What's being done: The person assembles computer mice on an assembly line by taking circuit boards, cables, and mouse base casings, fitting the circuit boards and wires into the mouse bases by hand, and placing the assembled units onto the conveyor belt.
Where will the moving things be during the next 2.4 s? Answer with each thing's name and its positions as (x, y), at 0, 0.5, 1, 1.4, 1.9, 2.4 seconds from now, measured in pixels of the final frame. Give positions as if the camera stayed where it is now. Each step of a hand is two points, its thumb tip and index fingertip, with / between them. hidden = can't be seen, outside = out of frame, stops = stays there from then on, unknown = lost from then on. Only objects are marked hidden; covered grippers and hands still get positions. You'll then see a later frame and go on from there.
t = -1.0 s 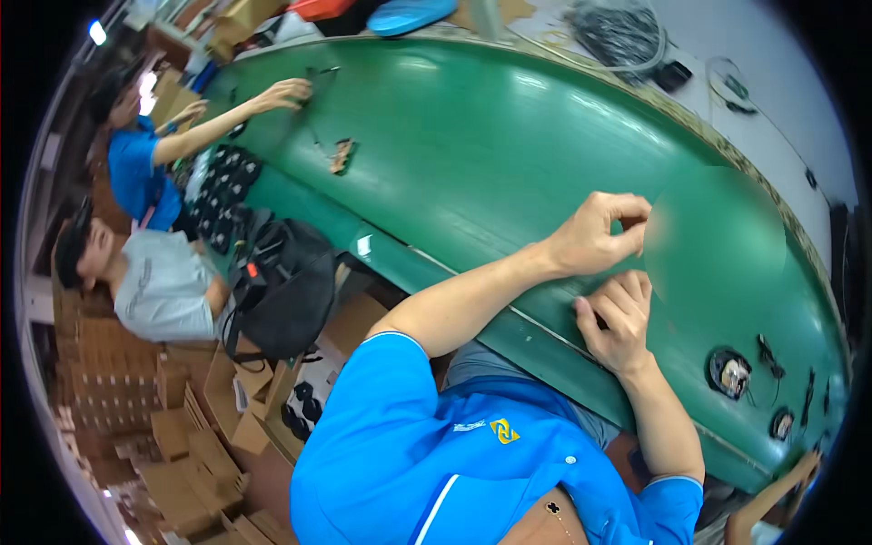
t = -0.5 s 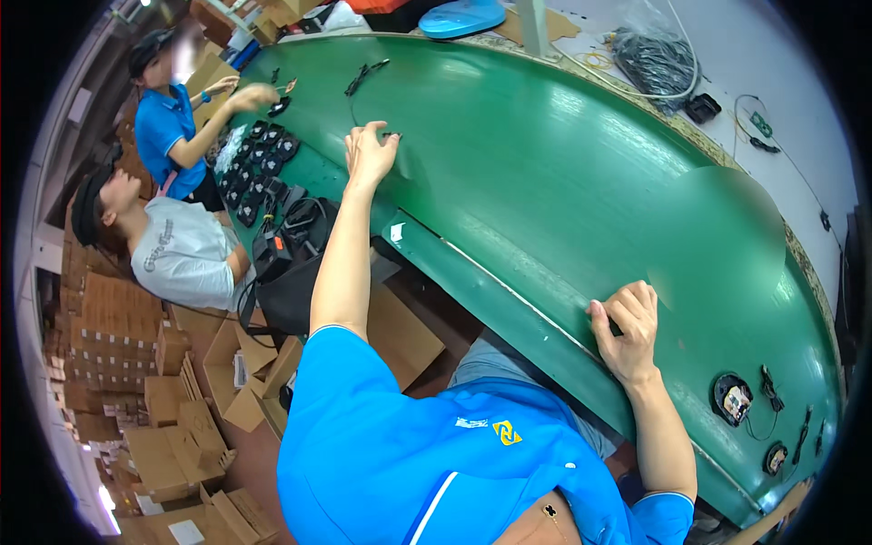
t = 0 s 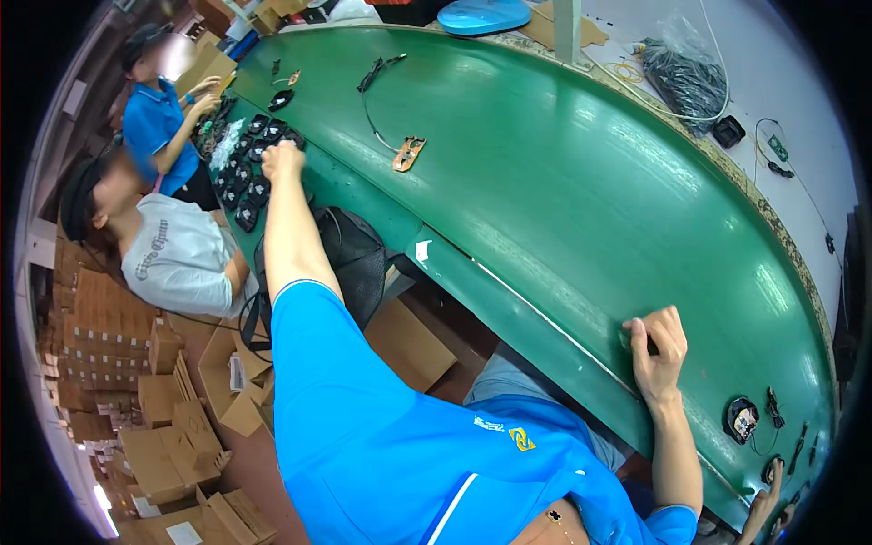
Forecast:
circuit board with black USB cable: (409, 153) (418, 167) (602, 186) (677, 295) (747, 317) (741, 324)
black mouse base casing: (292, 140) (313, 137) (307, 144) (341, 133) (570, 243) (653, 323)
left hand: (293, 155)/(288, 155) (313, 161)/(304, 149) (298, 163)/(303, 131) (331, 152)/(334, 124) (542, 255)/(569, 213) (649, 329)/(682, 287)
right hand: (624, 319)/(624, 325) (408, 173)/(404, 143) (587, 197)/(591, 173) (678, 313)/(682, 279) (731, 335)/(750, 306) (716, 338)/(755, 316)

